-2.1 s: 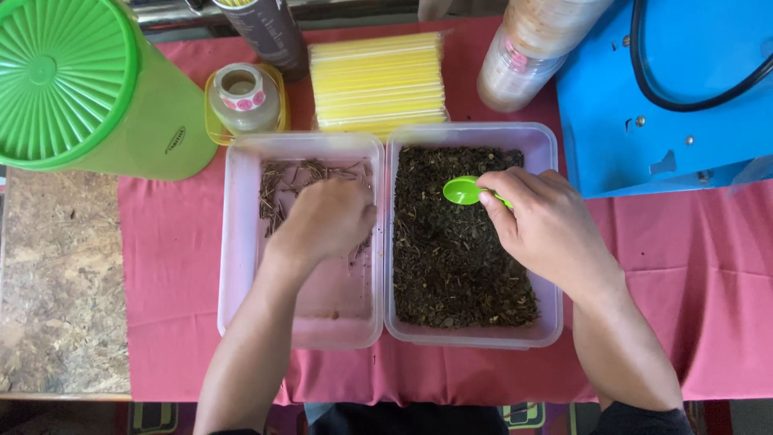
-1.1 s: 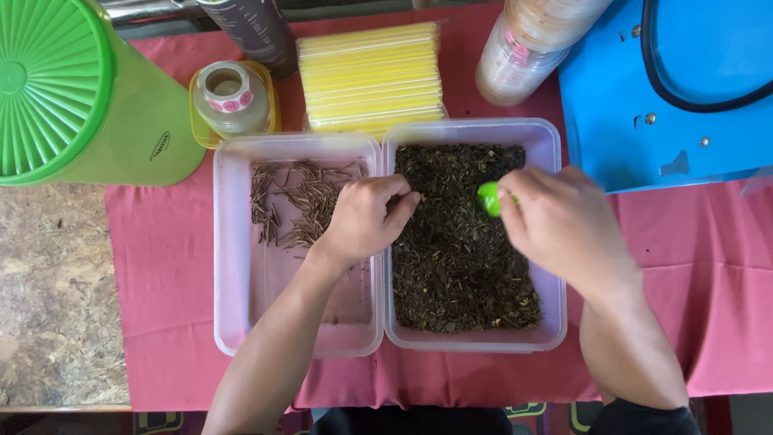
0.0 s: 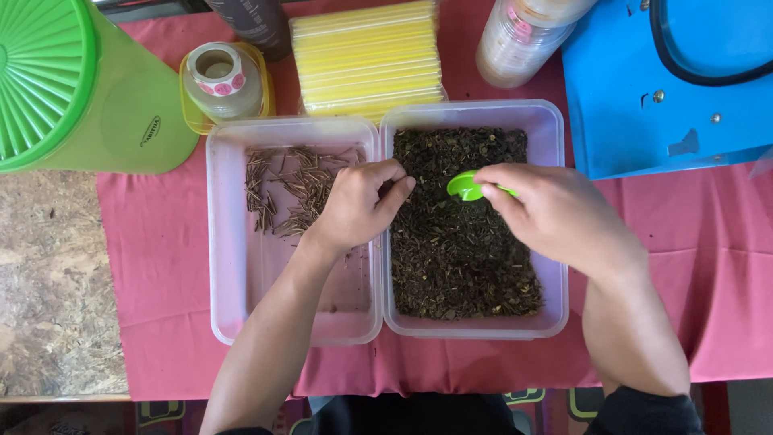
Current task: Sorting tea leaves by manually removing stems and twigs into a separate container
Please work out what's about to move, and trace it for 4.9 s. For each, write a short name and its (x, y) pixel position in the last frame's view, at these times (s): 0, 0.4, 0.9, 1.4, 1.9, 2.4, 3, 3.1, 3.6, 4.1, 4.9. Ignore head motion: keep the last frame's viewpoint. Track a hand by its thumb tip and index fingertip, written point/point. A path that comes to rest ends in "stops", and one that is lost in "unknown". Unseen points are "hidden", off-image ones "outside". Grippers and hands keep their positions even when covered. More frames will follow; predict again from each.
green plastic spoon: (473, 186) (473, 193) (467, 189) (464, 227) (442, 300) (443, 256) (465, 235) (443, 253) (439, 212) (500, 194) (477, 186)
right hand: (487, 194)/(474, 181) (481, 197)/(474, 190) (490, 188)/(474, 186) (495, 221)/(471, 226) (458, 282)/(438, 302) (464, 235)/(446, 249) (492, 224)/(473, 236) (466, 241)/(450, 253) (460, 203)/(447, 213) (532, 192)/(513, 190) (484, 190)/(474, 181)

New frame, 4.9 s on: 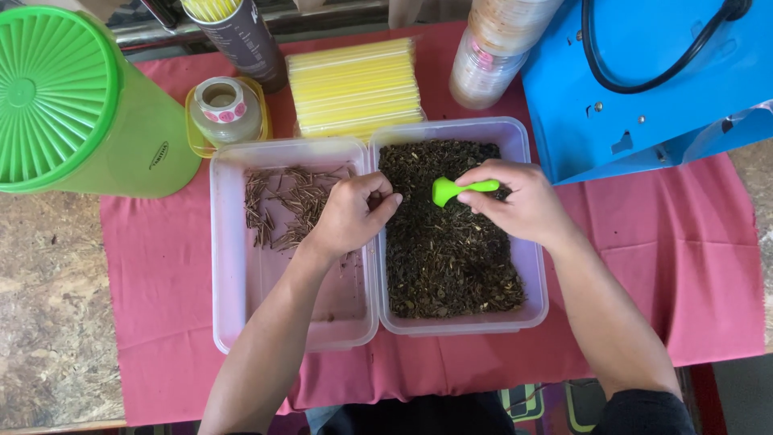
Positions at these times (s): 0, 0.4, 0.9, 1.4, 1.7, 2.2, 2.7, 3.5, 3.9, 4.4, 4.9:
green plastic spoon: (458, 188) (458, 187) (466, 190) (470, 189) (465, 193) (459, 199) (477, 188) (484, 209) (476, 200) (473, 208) (477, 188)
left hand: (397, 199)/(389, 203) (399, 197)/(389, 205) (431, 232)/(430, 224) (430, 232)/(428, 228) (413, 223)/(411, 221) (423, 227)/(419, 231) (413, 208)/(424, 206) (409, 201)/(419, 194) (412, 206)/(418, 199) (419, 209)/(420, 208) (418, 212)/(421, 210)
right hand: (464, 192)/(455, 185) (458, 198)/(454, 186) (469, 181)/(471, 181) (473, 173)/(474, 177) (471, 176)/(472, 182) (461, 182)/(463, 188) (488, 171)/(486, 178) (483, 186)/(499, 200) (477, 177)/(491, 192) (473, 185)/(486, 200) (488, 183)/(490, 184)

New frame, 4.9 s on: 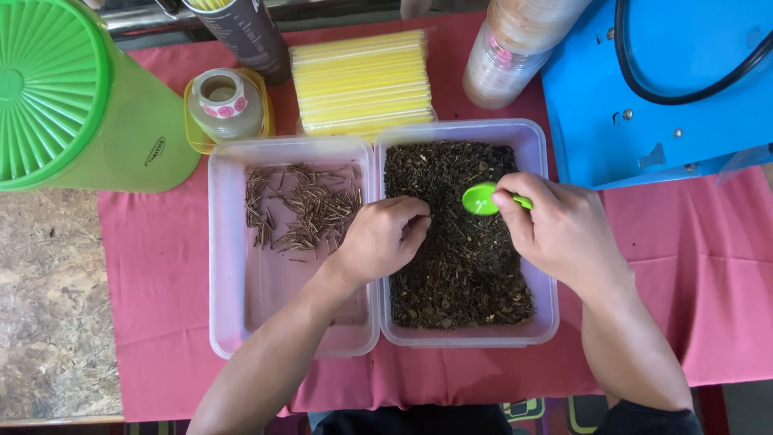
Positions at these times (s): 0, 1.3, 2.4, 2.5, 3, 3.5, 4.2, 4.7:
green plastic spoon: (489, 198) (498, 201) (494, 203) (494, 200) (484, 198) (482, 195) (475, 207) (470, 205)
right hand: (501, 193)/(503, 195) (510, 188)/(515, 196) (504, 183)/(506, 195) (506, 180)/(506, 192) (494, 176)/(492, 188) (497, 173)/(494, 184) (488, 189)/(487, 199) (484, 178)/(481, 184)

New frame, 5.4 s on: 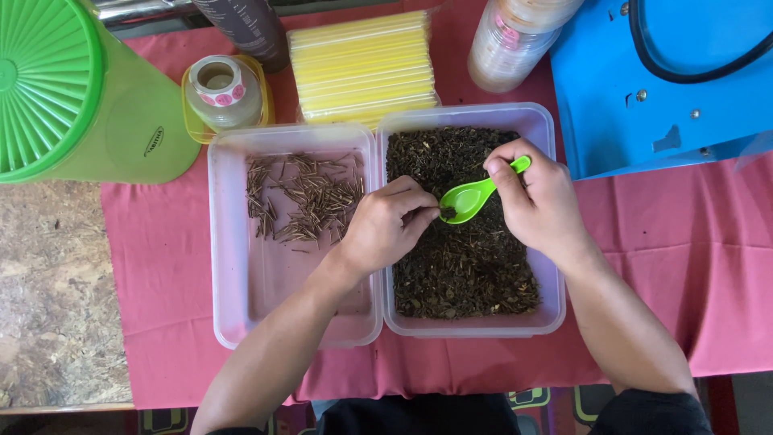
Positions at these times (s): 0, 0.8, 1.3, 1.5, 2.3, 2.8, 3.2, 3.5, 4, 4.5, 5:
green plastic spoon: (478, 192) (478, 199) (470, 208) (468, 208) (479, 198) (480, 200) (481, 201) (480, 201) (474, 196) (517, 197) (507, 222)
left hand: (434, 208)/(437, 205) (443, 214)/(432, 215) (437, 215)/(430, 219) (435, 216)/(427, 222) (434, 210)/(437, 209) (431, 204)/(435, 210) (432, 205)/(436, 210) (393, 195)/(400, 202) (313, 207)/(304, 218) (435, 229)/(439, 226) (457, 228)/(462, 215)
right hand: (496, 160)/(488, 166) (491, 169)/(484, 174) (480, 184)/(474, 186) (479, 189)/(473, 189) (497, 175)/(489, 180) (497, 177)/(490, 181) (497, 174)/(490, 181) (500, 174)/(491, 181) (487, 183)/(483, 186) (525, 175)/(535, 188) (512, 183)/(523, 197)

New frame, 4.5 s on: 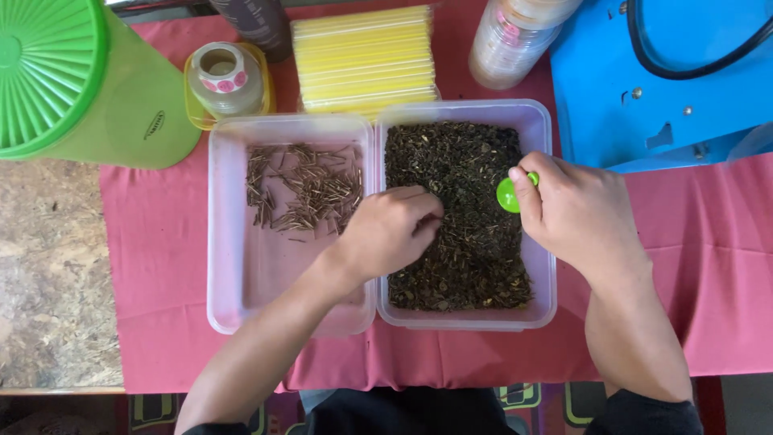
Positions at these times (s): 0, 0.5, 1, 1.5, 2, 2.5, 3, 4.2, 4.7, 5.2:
green plastic spoon: (512, 192) (501, 217) (495, 209) (500, 193) (480, 185) (478, 224) (478, 229) (483, 195) (468, 193) (477, 166)
left hand: (430, 221)/(434, 219) (452, 222)/(458, 209) (465, 231)/(467, 218) (448, 208)/(451, 211) (434, 203)/(434, 199) (439, 220)/(437, 223) (448, 246)/(445, 247) (425, 188)/(431, 197) (357, 191)/(355, 193) (359, 193)/(361, 176)
right hand: (520, 170)/(529, 183) (507, 178)/(518, 192) (503, 172)/(508, 187) (512, 162)/(515, 176) (489, 181)/(482, 184) (482, 204)/(496, 219) (481, 197)/(491, 212) (501, 183)/(497, 189) (480, 187)/(475, 188) (507, 171)/(487, 165)

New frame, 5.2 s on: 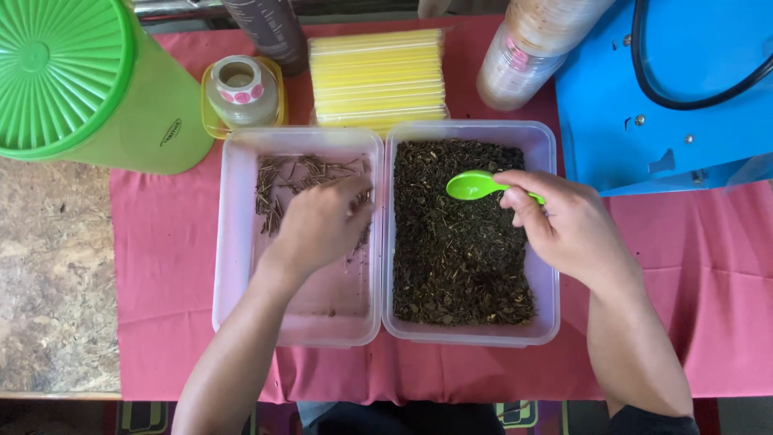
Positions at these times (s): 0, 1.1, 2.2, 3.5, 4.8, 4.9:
green plastic spoon: (487, 185) (492, 190) (489, 212) (490, 209) (483, 196) (482, 197)
left hand: (370, 207)/(372, 190) (357, 195)/(361, 199) (441, 236)/(445, 222) (439, 235)/(447, 224) (424, 229)/(424, 229) (423, 228)/(423, 230)
right hand: (515, 191)/(496, 184) (505, 201)/(496, 189) (501, 206)/(499, 204) (499, 205)/(498, 200) (491, 208)/(484, 195) (490, 209)/(484, 197)

